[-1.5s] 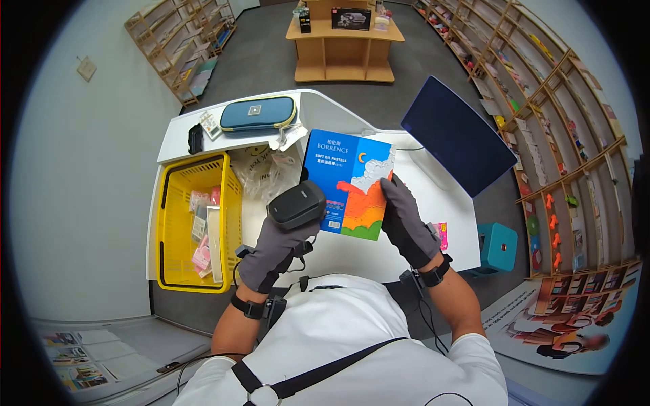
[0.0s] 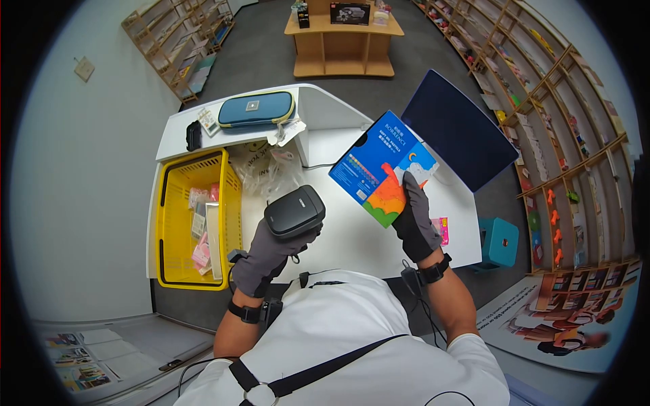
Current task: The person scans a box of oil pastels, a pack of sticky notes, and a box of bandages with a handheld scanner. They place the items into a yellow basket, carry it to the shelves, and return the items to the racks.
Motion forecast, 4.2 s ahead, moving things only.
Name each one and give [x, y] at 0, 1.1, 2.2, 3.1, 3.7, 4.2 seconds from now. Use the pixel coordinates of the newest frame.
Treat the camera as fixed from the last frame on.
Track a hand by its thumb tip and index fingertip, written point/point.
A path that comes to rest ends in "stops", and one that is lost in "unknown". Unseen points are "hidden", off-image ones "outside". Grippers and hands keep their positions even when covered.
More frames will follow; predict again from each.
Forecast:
blue oil pastel box: [384, 168] [402, 163] [379, 172] [205, 219] stops
black handheld barcode scanner: [295, 212] [303, 220] [296, 224] [209, 264] [236, 234] [275, 219]
left hand: [314, 234]/[313, 215] [311, 242]/[302, 236] [305, 250]/[298, 234] [230, 279]/[221, 258] [262, 248]/[265, 235] [296, 234]/[298, 221]
right hand: [408, 174]/[399, 167] [413, 175]/[417, 165] [404, 179]/[398, 172] [214, 206]/[210, 204] [332, 190]/[333, 182] [435, 241]/[438, 215]

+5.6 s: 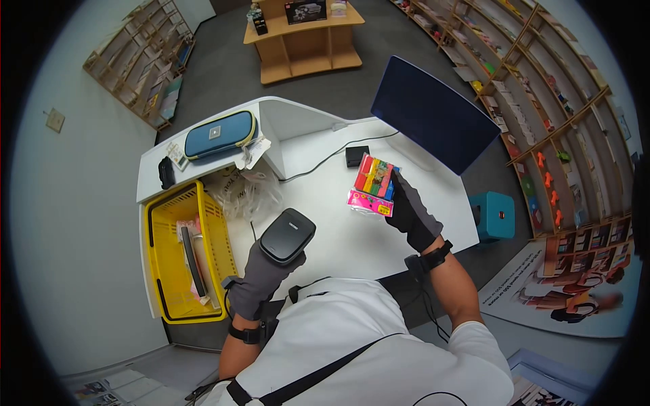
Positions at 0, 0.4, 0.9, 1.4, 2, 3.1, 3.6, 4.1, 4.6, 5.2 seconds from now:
black handheld barcode scanner: [287, 235] [288, 234] [288, 238] [287, 238] [286, 238] [269, 229] stops
multicolored sticky note pack: [373, 185] [360, 193] [360, 193] [343, 202] [351, 212] [340, 211] [361, 204] [372, 180] [374, 176] [376, 173]
left hand: [303, 255]/[294, 247] [305, 254]/[294, 246] [305, 261]/[299, 246] [305, 262]/[300, 239] [304, 261]/[302, 244] [293, 250]/[292, 230] [289, 250]/[288, 230] [287, 247]/[290, 234] [289, 247]/[289, 231] [289, 243]/[287, 226]
right hand: [380, 183]/[374, 169] [366, 193]/[367, 181] [375, 196]/[378, 198] [368, 198]/[372, 198] [368, 204]/[380, 195] [364, 204]/[366, 205] [379, 182]/[373, 176] [394, 177]/[393, 167] [391, 178]/[395, 153] [385, 194]/[395, 173]

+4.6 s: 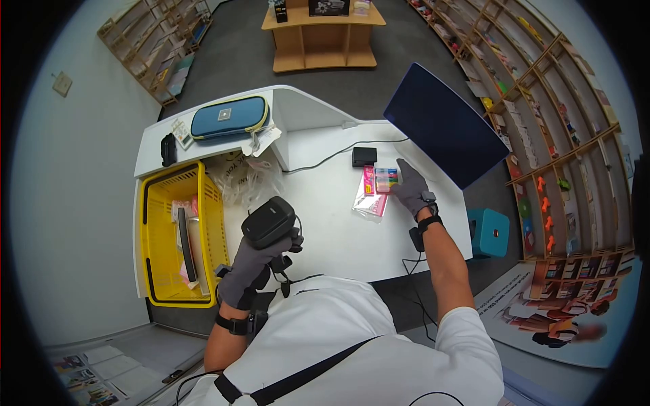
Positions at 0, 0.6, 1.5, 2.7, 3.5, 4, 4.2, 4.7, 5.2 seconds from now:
black handheld barcode scanner: [268, 222] [270, 219] [264, 228] [234, 273] [214, 263] [214, 260] [211, 260] [212, 265] [208, 272]
multicolored sticky note pack: [381, 180] [383, 179] [363, 157] [318, 169] [287, 171] [287, 171] [286, 171] [284, 175] [223, 200]
left hand: [291, 242]/[291, 226] [291, 238]/[290, 220] [290, 253]/[289, 236] [251, 297]/[245, 273] [228, 287]/[227, 267] [225, 283]/[227, 267] [223, 282]/[225, 271] [223, 286]/[224, 271] [219, 298]/[219, 273]
right hand: [395, 184]/[402, 159] [388, 199]/[400, 179] [361, 182]/[363, 178] [305, 200]/[309, 193] [271, 200]/[277, 192] [270, 201]/[278, 194] [271, 202]/[277, 194] [268, 205]/[276, 197] [215, 216]/[221, 215]

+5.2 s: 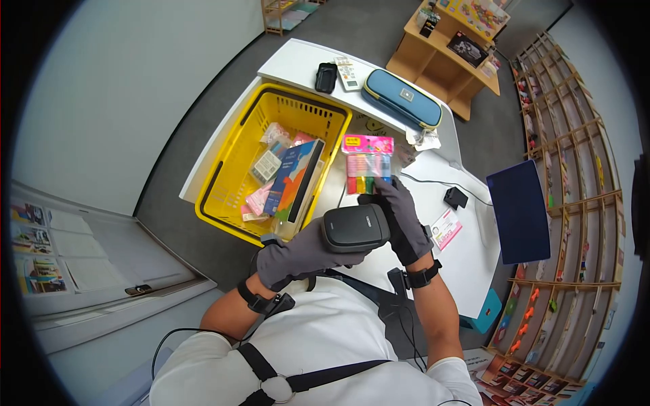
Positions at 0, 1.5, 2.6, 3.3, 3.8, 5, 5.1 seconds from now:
black handheld barcode scanner: [355, 228] [360, 226] [364, 231] [350, 238] [370, 240] [375, 213] [375, 215]
multicolored sticky note pack: [368, 164] [279, 192] stops
white and pink plastic-wrapped packet: [445, 229] [449, 228] [435, 235] [446, 241] [443, 224] [418, 216] [416, 214]
left hand: [361, 262]/[365, 235] [370, 252]/[375, 241] [375, 257]/[377, 240] [362, 269]/[364, 243] [380, 269]/[382, 249] [386, 242]/[389, 224] [385, 242]/[388, 224]
right hand: [380, 179]/[373, 179] [448, 222]/[470, 210] [436, 236]/[449, 220] [424, 220]/[426, 224] [462, 223]/[458, 225] [440, 225]/[426, 216] [436, 224]/[427, 214]

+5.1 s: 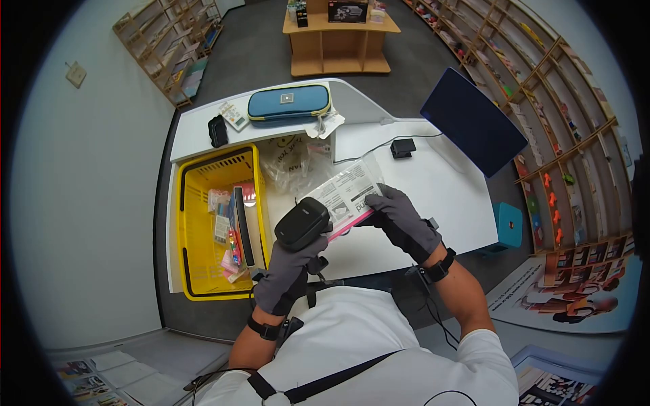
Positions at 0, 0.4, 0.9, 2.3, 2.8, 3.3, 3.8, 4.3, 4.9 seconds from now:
black handheld barcode scanner: [302, 223] [289, 225] [291, 231] [291, 226] [293, 229] [282, 229] [285, 227] [345, 204] [418, 190]
white and pink plastic-wrapped packet: [344, 198] [351, 190] [358, 180] [366, 169] [364, 172] [363, 175] [385, 164] [447, 164] [504, 180]
left hand: [323, 242]/[321, 223] [314, 241]/[310, 219] [314, 247]/[316, 238] [316, 241]/[315, 236] [316, 241]/[315, 235] [310, 243]/[310, 240] [309, 238]/[313, 234] [362, 224]/[362, 215] [424, 203]/[421, 206]
right hand: [370, 193]/[361, 189] [383, 180]/[374, 178] [391, 177]/[382, 173] [398, 175]/[393, 170] [395, 178]/[389, 172] [394, 180]/[388, 173] [416, 172]/[404, 165] [462, 179]/[447, 173] [506, 193]/[491, 187]

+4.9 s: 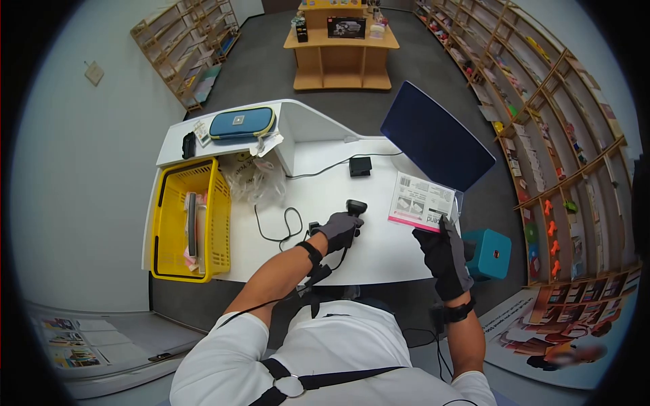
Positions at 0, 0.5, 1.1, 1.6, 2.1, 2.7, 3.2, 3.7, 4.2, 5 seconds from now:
black handheld barcode scanner: [355, 209] [367, 193] [368, 193] [362, 196] [357, 199] stops
white and pink plastic-wrapped packet: [422, 203] [449, 213] [434, 198] [314, 178] [193, 211] [154, 244] stops
yellow shopping basket: [191, 220] [191, 220] [191, 220] [191, 220] [191, 220] [193, 224] [189, 226] [191, 223] [195, 231] [200, 243]
left hand: [362, 223]/[360, 225] [374, 206]/[373, 208] [375, 201]/[365, 205] [263, 244]/[282, 241] [160, 285]/[171, 280] [168, 269]/[175, 263] [176, 272]/[179, 266] [183, 273]/[187, 267] [180, 279]/[184, 273] [169, 285]/[174, 279]
right hand: [445, 218]/[430, 211] [471, 228]/[456, 220] [457, 214]/[443, 208] [349, 184]/[332, 184] [206, 214]/[207, 210] [169, 207]/[165, 211] [150, 211]/[145, 219] [153, 218]/[147, 225] [170, 197]/[163, 207] [209, 192]/[212, 173]

